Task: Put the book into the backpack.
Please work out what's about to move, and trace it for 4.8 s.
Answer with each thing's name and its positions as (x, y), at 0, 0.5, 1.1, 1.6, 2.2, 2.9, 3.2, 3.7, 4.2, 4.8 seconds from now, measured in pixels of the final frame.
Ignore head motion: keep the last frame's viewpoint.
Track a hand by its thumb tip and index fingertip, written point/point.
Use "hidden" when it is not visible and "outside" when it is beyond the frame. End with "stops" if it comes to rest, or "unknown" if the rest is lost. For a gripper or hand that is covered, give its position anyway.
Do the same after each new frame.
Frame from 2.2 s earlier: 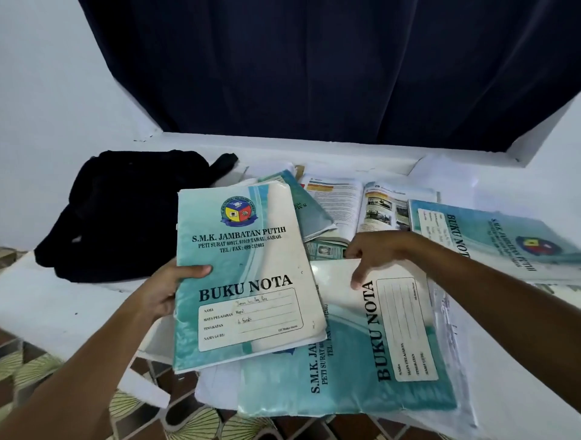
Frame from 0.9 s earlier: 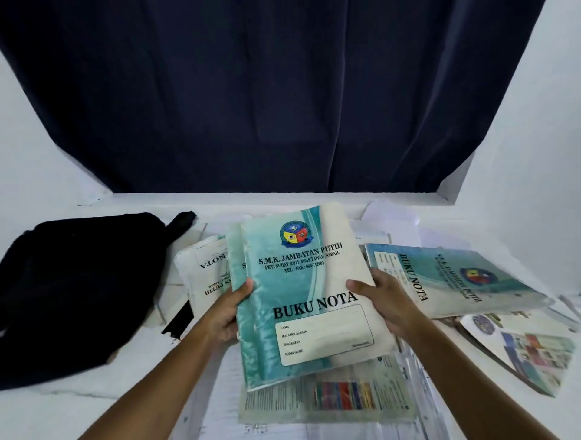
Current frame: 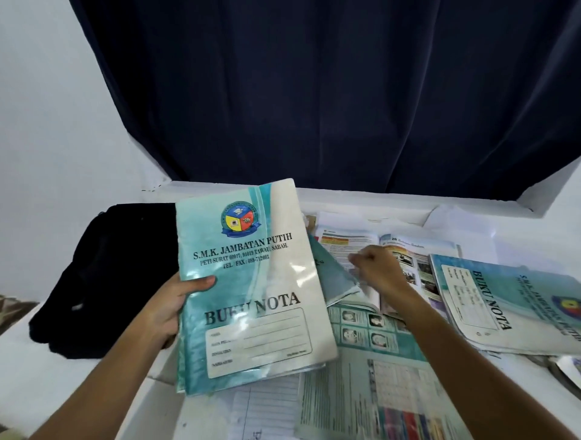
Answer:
teal Buku Nota notebook with blank label: (251, 287) (243, 307) (271, 296) (319, 304) (335, 288) hidden hidden hidden hidden hidden
worn teal Buku Nota notebook: (330, 274) (311, 264) (418, 259) (551, 298) (429, 347) (381, 332) (401, 333) (401, 341) (398, 341) (387, 389)
blue-teal Buku Nota notebook with doodles: (513, 305) (513, 305) (513, 305) (513, 305) (513, 305) (513, 305) (513, 305) (547, 315) (562, 293) (448, 310)
left hand: (222, 296)/(228, 267) (215, 310)/(219, 287) (253, 291)/(252, 271) (301, 291)/(299, 276) (349, 251)/(353, 259) (351, 317)/(342, 294) (372, 317)/(366, 296) (373, 322)/(367, 303) (367, 314)/(361, 304) (363, 281)/(370, 297)
right hand: (347, 251)/(353, 270) (327, 282)/(341, 279) (485, 193)/(496, 206) (542, 145)/(533, 152) (382, 225)/(383, 225) (454, 221)/(451, 224) outside (525, 339)/(513, 340) (535, 315)/(546, 309) (492, 361)/(468, 332)

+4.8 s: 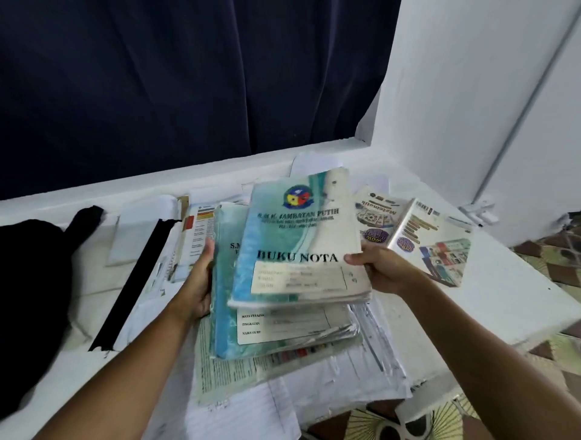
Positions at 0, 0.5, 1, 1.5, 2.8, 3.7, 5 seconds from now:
blue-teal Buku Nota notebook with doodles: (300, 239) (275, 268) (270, 240) (238, 238) (223, 250) (182, 306) (251, 265)
black ASUS backpack: (32, 304) (32, 304) (32, 304) (32, 304) (32, 304) (32, 304) outside
left hand: (225, 240)/(249, 253) (247, 272)/(248, 262) (235, 254)/(235, 227) (195, 275)/(190, 246) (177, 277)/(165, 250) (67, 261)/(54, 230) outside
right hand: (338, 265)/(327, 250) (318, 276)/(318, 267) (303, 223)/(299, 211) (280, 237)/(275, 208) (337, 113)/(273, 146) (238, 301)/(208, 263) (95, 286)/(89, 252)

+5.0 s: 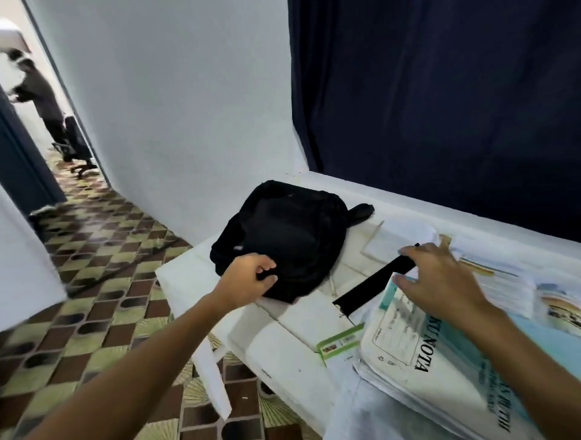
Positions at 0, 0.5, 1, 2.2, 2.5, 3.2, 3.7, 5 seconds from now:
black ASUS backpack: (283, 236) (262, 226) (254, 227) (271, 231) (270, 233) (263, 228) (263, 227) (243, 226)
left hand: (273, 278)/(272, 267) (245, 261)/(242, 258) (241, 226)/(237, 231) (231, 211)/(235, 210) (231, 209)/(233, 209) (236, 212)/(230, 211) (237, 204)/(233, 212) (207, 261)/(188, 267)
right hand: (392, 273)/(397, 246) (274, 273)/(277, 257) (252, 203)/(249, 203) (252, 207)/(242, 205) (248, 206)/(242, 204) (239, 199)/(238, 205) (241, 198)/(239, 204) (224, 202)/(231, 200)

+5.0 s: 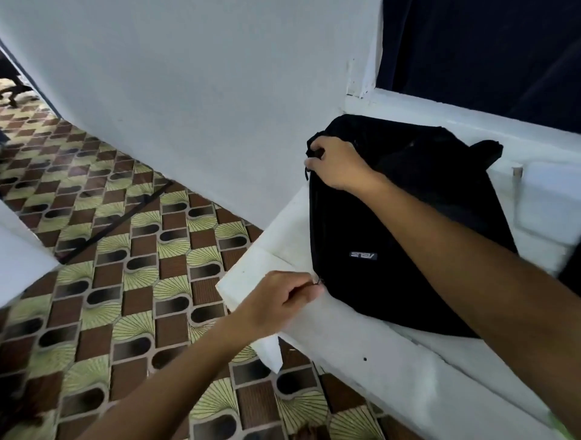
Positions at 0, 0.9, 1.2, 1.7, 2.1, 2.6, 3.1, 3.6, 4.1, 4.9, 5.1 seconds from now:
black ASUS backpack: (404, 227) (425, 232) (419, 230) (466, 237) (476, 239) (471, 239) (484, 223) (447, 232) (462, 232) (530, 262) (530, 262)
left hand: (325, 283)/(302, 300) (325, 238)/(320, 270) (302, 244)/(295, 262) (491, 319)/(443, 304) (487, 306)/(414, 301) (539, 234)/(472, 239) (577, 205)/(493, 232) (526, 162)/(496, 195) (525, 184)/(481, 238) outside outside
right hand: (308, 161)/(311, 156) (323, 295)/(317, 302) (415, 315)/(414, 323) (527, 348)/(490, 346) (527, 278)/(530, 284) (534, 289)/(534, 295) (528, 227)/(529, 229) (491, 175)/(499, 183) (527, 236)/(523, 213) outside outside

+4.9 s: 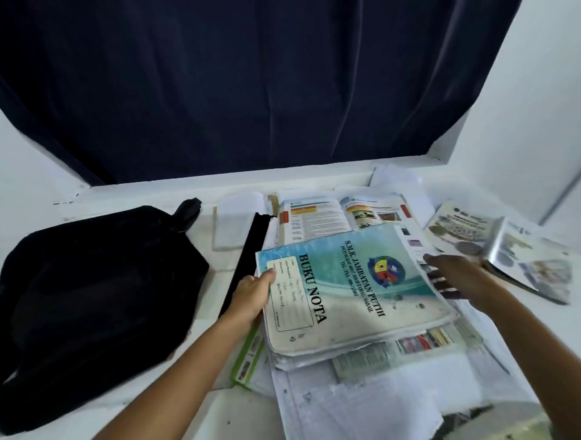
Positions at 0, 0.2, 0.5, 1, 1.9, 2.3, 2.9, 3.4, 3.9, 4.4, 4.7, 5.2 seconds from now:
blue-teal Buku Nota notebook with doodles: (350, 287) (349, 287) (347, 287) (295, 272) (225, 281) (215, 316) (123, 381) (128, 348) (128, 322) (112, 284) (115, 269) (108, 275)
black ASUS backpack: (95, 304) (95, 304) (95, 304) (95, 304) (42, 321) (40, 327) (29, 299) (20, 284) (19, 288) (39, 282) (47, 285) (81, 266)
left hand: (274, 267)/(278, 284) (274, 271)/(279, 281) (291, 260)/(282, 268) (218, 229)/(212, 246) (64, 392)/(73, 362) (59, 310)/(11, 337) (2, 173)/(10, 206) outside outside outside outside outside
right hand: (422, 261)/(425, 276) (411, 256)/(407, 267) (398, 267)/(393, 273) (373, 273)/(343, 266) (210, 335)/(217, 309) (198, 403)/(209, 375) outside/(141, 414) (120, 409)/(142, 375) (109, 367)/(139, 340) (80, 301)/(121, 286) (92, 272)/(138, 285) (61, 309)/(83, 301)

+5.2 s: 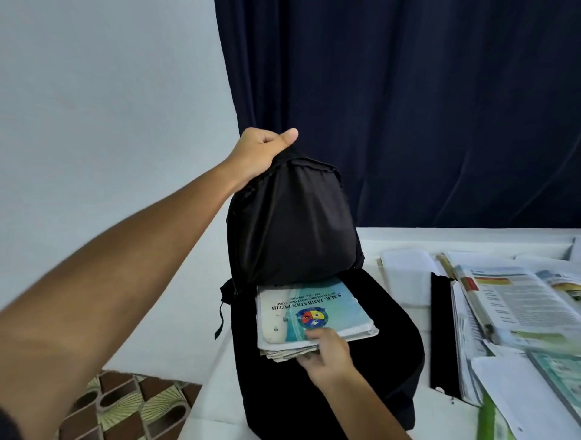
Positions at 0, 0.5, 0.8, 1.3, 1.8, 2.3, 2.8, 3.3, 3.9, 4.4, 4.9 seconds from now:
blue-teal Buku Nota notebook with doodles: (310, 310) (310, 326) stops
black ASUS backpack: (313, 299) (313, 319) (310, 304) (308, 295) (317, 328) (310, 344) (300, 342) (285, 312) stops
left hand: (295, 129)/(262, 147) (307, 181)/(276, 205) (306, 257)/(291, 229) (285, 241)/(277, 225) (294, 275)/(284, 273) (293, 293)/(286, 269) (315, 284)/(303, 269) (465, 314)/(461, 297) (511, 329)/(493, 316) (500, 322)/(487, 316) (561, 369)/(541, 356)
right hand: (299, 335)/(305, 331) (328, 251)/(331, 236) (319, 206)/(324, 201) (301, 210)/(314, 210) (317, 242)/(320, 215) (311, 284)/(306, 261) (329, 290)/(327, 263) (493, 292)/(488, 282) outside outside outside

